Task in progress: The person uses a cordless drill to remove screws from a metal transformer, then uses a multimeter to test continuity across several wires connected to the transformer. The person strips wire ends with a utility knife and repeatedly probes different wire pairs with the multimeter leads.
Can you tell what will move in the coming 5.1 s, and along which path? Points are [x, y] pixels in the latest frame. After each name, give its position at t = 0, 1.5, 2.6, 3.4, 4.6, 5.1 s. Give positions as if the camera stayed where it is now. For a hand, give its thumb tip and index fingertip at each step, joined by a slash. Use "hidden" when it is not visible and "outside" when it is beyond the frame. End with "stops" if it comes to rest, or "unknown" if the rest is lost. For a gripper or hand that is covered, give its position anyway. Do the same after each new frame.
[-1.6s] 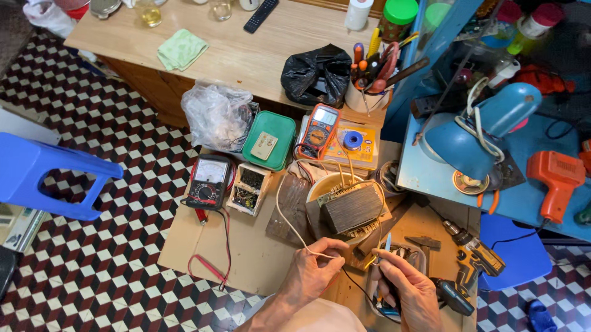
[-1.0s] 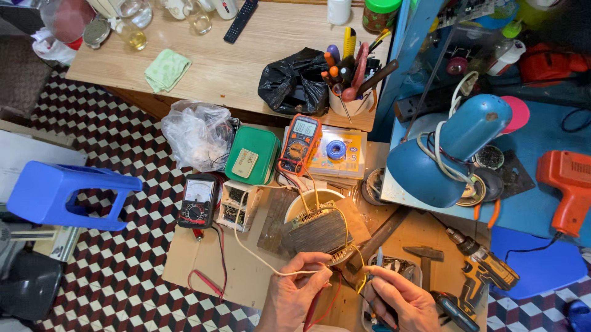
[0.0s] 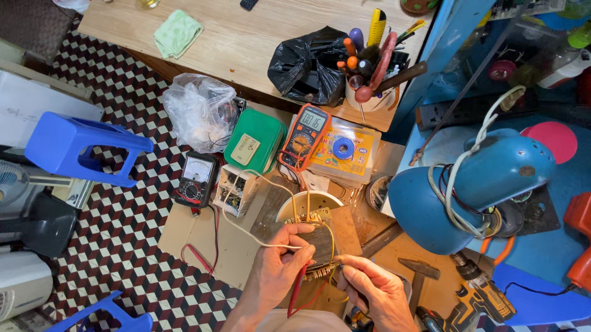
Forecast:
red multimeter probe: [297, 287] [167, 309] [203, 294] [191, 289] hidden hidden
black multimeter probe: [357, 295] [193, 329] hidden [234, 272] [269, 305] [274, 301]
white wire: [224, 207] [192, 208] [186, 191] [180, 186] [204, 189] [207, 185]
yellow wire: [332, 244] [292, 258] [365, 163] [361, 177] stops
orange wire: hidden hidden [285, 197] [285, 197] [260, 254] [264, 250]
left hand: [310, 250]/[310, 231] [196, 298]/[225, 275] [215, 260]/[233, 241] [213, 258]/[232, 251] [234, 279]/[247, 274] [236, 276]/[248, 272]
right hand: [351, 272]/[341, 262] outside/[202, 320] [273, 150]/[278, 154] [281, 280]/[286, 259] [278, 274]/[277, 253] [280, 268]/[278, 248]

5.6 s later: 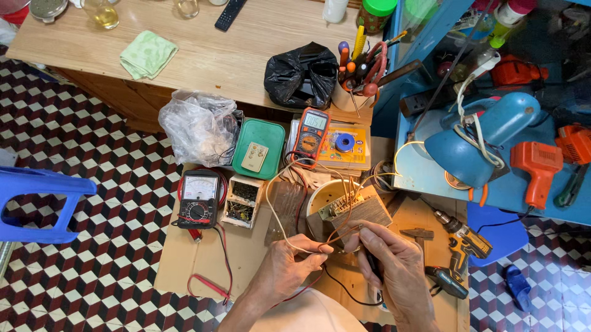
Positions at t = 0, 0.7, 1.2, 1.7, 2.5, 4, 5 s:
black multimeter probe: [373, 262] [371, 253] [399, 240] [473, 242] [471, 238] [525, 229] [506, 258]
white wire: [271, 183] [268, 188] [267, 183] [267, 178] [266, 176] [341, 189] [350, 172]
yellow wire: [399, 151] [399, 151] [399, 151] [399, 151] [399, 151] [399, 151] [406, 226]
orange wire: [334, 231] [343, 231] [345, 231] [392, 248] [391, 244] [428, 210] [417, 220]
left hand: [323, 258]/[329, 254] [320, 253]/[326, 246] [319, 246]/[324, 231] [313, 243]/[316, 234] [312, 240]/[316, 232] [349, 243]/[357, 239] [343, 216]/[347, 215]
right hand: [370, 233]/[355, 224] [371, 227]/[357, 221] [407, 218]/[396, 205] [496, 221]/[484, 214] [501, 217]/[488, 208] [560, 215]/[551, 200] [532, 248]/[525, 240]

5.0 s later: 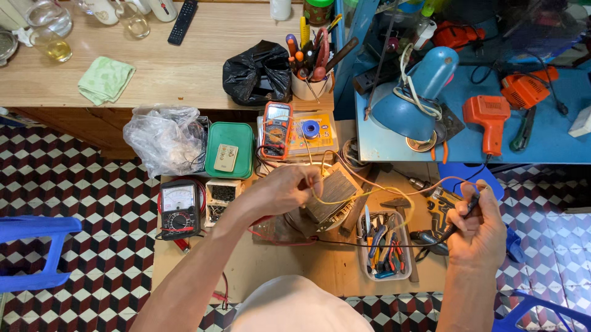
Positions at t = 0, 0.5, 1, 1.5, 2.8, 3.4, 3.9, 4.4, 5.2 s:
red multimeter probe: [263, 219] [251, 212] [261, 227] [258, 239] [259, 238] [228, 232] [185, 228] [198, 230] hidden
black multimeter probe: [469, 207] [454, 223] [401, 226] [352, 213] [349, 215] [475, 213] [482, 207] [474, 207] [461, 202]
white wire: [307, 152] [250, 135] [243, 148] [232, 160] [237, 168] [219, 160] [189, 164] [206, 163] [259, 170]
yellow wire: [369, 193] [210, 127] [230, 169] [225, 178] [253, 198] [254, 189] [243, 119] [243, 119] hidden
orange wire: [388, 190] [389, 191] [329, 223] [306, 226] [303, 226] [397, 203] [406, 195] [401, 195] [384, 202]
left hand: [308, 194]/[313, 193] [263, 185]/[262, 188] [270, 194]/[270, 193] [272, 208]/[274, 209] [266, 208]/[269, 197] [231, 202]/[229, 182] [176, 194]/[169, 173] [190, 199]/[186, 181] [252, 158]/[264, 164]
right hand: [489, 193]/[483, 187] [474, 202]/[469, 199] [409, 205]/[400, 200] [349, 187]/[339, 185] [348, 189]/[338, 186] [499, 193]/[490, 187] [505, 188]/[498, 183] [495, 191]/[488, 184] [479, 184]/[473, 184]

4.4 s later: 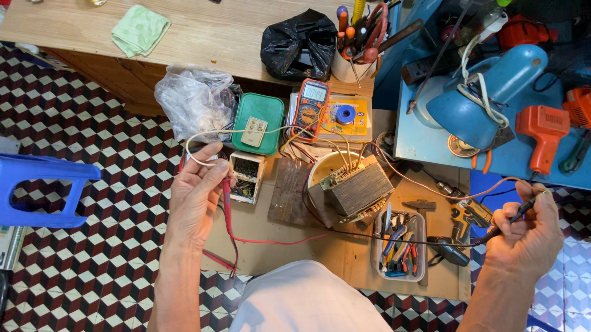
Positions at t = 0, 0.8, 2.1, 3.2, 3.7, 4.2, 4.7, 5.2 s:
black multimeter probe: [515, 215] [504, 208] hidden [395, 284] [390, 286] [457, 258] [444, 249] [441, 234]
white wire: [242, 131] [291, 146] hidden hidden hidden hidden hidden hidden
yellow wire: [321, 115] hidden [342, 223] [373, 214] [373, 217] [366, 217] [379, 225] [387, 203]
orange wire: [434, 192] [416, 196] [383, 222] [394, 220] [391, 217] [404, 201] [399, 201] [404, 200]
left hand: [223, 167]/[219, 147] [286, 132]/[296, 140] [366, 279]/[354, 273] [369, 266]/[367, 253] [365, 265]/[364, 258] [325, 248]/[325, 243] [344, 230]/[344, 227] [352, 203]/[349, 203]
right hand: [543, 201]/[536, 193] [529, 192]/[522, 191] [391, 280]/[375, 283] [383, 294]/[374, 287] [379, 295]/[370, 287] [448, 229]/[433, 227] [439, 218]/[426, 215] [437, 206]/[426, 202]

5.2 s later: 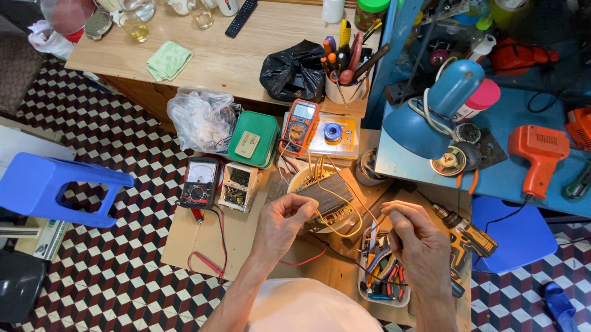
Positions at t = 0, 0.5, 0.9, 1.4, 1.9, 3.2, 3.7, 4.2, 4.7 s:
yellow wire: [356, 212] [358, 201] [358, 200] stops
left hand: [312, 206]/[314, 208] [312, 195]/[312, 199] stops
right hand: [395, 214]/[385, 210] [397, 211]/[387, 205] [392, 212]/[383, 207] [390, 213]/[381, 207] [390, 214]/[381, 208] [386, 214]/[377, 210] [386, 216]/[377, 210] stops

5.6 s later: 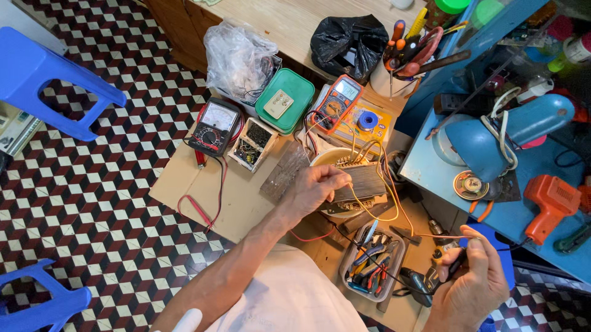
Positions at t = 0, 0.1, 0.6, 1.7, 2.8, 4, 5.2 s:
black multimeter probe: [458, 263] [464, 264] [467, 260] [485, 262] [467, 255] [451, 255] [446, 249]
yellow wire: [393, 198] [392, 195] [315, 128] [326, 110] [310, 110] [313, 96] [310, 108]
orange wire: [402, 208] [403, 209] [401, 204] [416, 208] [400, 196] [395, 193] [400, 196]
left hand: [347, 178]/[347, 184] [317, 161]/[323, 169] [249, 125]/[255, 128] [251, 132]/[258, 136] [245, 135]/[250, 133] [251, 125]/[256, 132] [242, 153]/[241, 157]
right hand: [477, 241]/[467, 229] [485, 243]/[474, 231] [489, 239]/[479, 229] [506, 241]/[493, 230] [488, 229]/[478, 219] [471, 231]/[461, 220] [462, 225]/[453, 214]

